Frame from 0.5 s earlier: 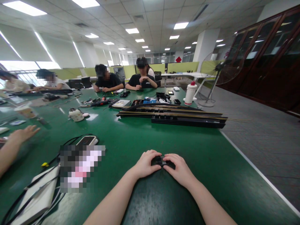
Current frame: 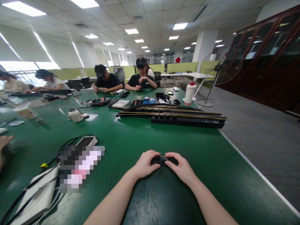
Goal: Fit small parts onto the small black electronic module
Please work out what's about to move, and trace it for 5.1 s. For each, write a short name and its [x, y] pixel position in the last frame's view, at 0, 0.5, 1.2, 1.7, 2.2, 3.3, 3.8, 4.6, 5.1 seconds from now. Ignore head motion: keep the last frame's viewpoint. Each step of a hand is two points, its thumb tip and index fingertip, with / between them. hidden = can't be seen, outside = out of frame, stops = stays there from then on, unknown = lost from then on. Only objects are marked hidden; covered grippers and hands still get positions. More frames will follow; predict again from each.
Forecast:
small gray metal part: [165, 157] [168, 154] [172, 152] [173, 151] [174, 150] [172, 151] [165, 157] hidden hidden
left hand: [159, 166]/[161, 156] [159, 166]/[161, 155] [159, 166]/[161, 155] [159, 166]/[161, 155] [159, 165]/[161, 154] [159, 166]/[161, 155] [159, 166]/[161, 155] [159, 163]/[161, 154] [156, 159]/[160, 152]
right hand: [167, 161]/[165, 157] [169, 157]/[169, 153] [173, 153]/[174, 151] [175, 152]/[175, 149] [177, 151]/[176, 147] [173, 153]/[173, 150] [167, 160]/[166, 155] [165, 166]/[162, 156] [166, 162]/[163, 156]

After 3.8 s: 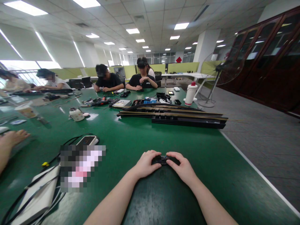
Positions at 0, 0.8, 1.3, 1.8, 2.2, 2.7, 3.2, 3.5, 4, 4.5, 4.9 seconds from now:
left hand: [160, 166]/[162, 155] [159, 163]/[162, 154] [157, 159]/[161, 152] [156, 157]/[160, 152] [156, 156]/[160, 152] [160, 166]/[161, 152] stops
right hand: [168, 160]/[166, 155] [166, 166]/[163, 156] [167, 162]/[164, 156] [167, 161]/[164, 156] [167, 161]/[164, 156] [168, 164]/[165, 155] [168, 164]/[164, 156] [166, 164]/[163, 159] [165, 167]/[163, 163] [166, 167]/[163, 162] [168, 161]/[166, 156]

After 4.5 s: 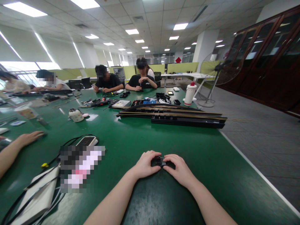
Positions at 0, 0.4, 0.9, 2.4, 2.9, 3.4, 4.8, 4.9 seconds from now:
small gray metal part: hidden [166, 158] [169, 154] [175, 151] [175, 151] [173, 151] hidden hidden
right hand: [165, 167]/[163, 163] [167, 161]/[166, 156] [170, 157]/[170, 153] [177, 151]/[175, 147] [177, 151]/[176, 148] [175, 153]/[174, 149] [166, 164]/[163, 154] [167, 164]/[163, 155]

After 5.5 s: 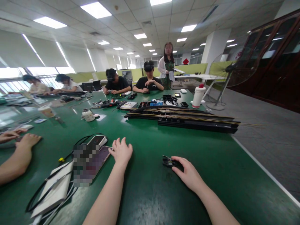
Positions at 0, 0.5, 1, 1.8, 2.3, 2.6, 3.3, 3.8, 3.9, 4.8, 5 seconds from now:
small black electronic module: [171, 163] [170, 163] [167, 160] [164, 161] stops
small gray metal part: hidden hidden hidden hidden [169, 158] [172, 158] [179, 153] [181, 152] [181, 152] [171, 158] [168, 160]
left hand: [128, 145]/[125, 138] [128, 145]/[125, 139] [166, 166]/[164, 154] [164, 166]/[165, 157] [163, 167]/[164, 157] [163, 167]/[165, 156] [162, 166]/[164, 156] [161, 164]/[165, 155] [162, 165]/[165, 154] [164, 168]/[165, 156] [164, 168]/[166, 157]
right hand: [174, 167]/[171, 159] [174, 166]/[171, 158] [173, 164]/[170, 157] [169, 164]/[167, 162] [171, 162]/[169, 159] [173, 160]/[172, 157] [179, 154]/[179, 150] [182, 152]/[181, 149] [182, 152]/[181, 149] [173, 161]/[171, 157] [169, 164]/[168, 160]

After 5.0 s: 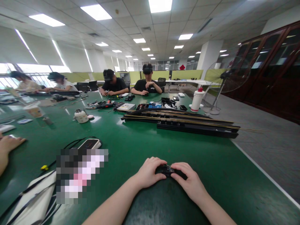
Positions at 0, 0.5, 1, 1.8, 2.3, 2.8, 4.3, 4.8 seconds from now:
small gray metal part: [171, 169] hidden hidden hidden hidden hidden [181, 161] [182, 160]
left hand: [166, 179]/[167, 165] [166, 178]/[167, 165] [166, 178]/[167, 165] [165, 172]/[167, 160] [166, 176]/[166, 163] [165, 181]/[167, 165] [165, 178]/[167, 166] [165, 178]/[167, 166]
right hand: [172, 174]/[170, 169] [171, 176]/[168, 170] [173, 176]/[167, 171] [174, 174]/[171, 165] [174, 175]/[171, 164] [172, 178]/[169, 172] [182, 163]/[181, 158] [184, 162]/[182, 158]

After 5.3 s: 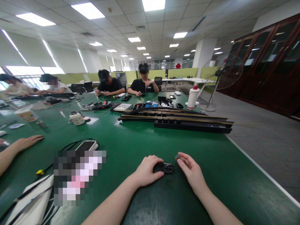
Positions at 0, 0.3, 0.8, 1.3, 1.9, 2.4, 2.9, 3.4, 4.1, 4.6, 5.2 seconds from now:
small gray metal part: [177, 157] [176, 157] [172, 162] hidden hidden hidden hidden hidden hidden [171, 164] [179, 155]
right hand: [178, 159]/[177, 154] [177, 160]/[177, 155] [173, 165]/[172, 160] [169, 173]/[165, 169] [170, 174]/[165, 169] [171, 173]/[167, 163] [171, 171]/[168, 163] [171, 171]/[168, 163] [170, 172]/[167, 168] [172, 166]/[171, 163] [180, 158]/[180, 152]

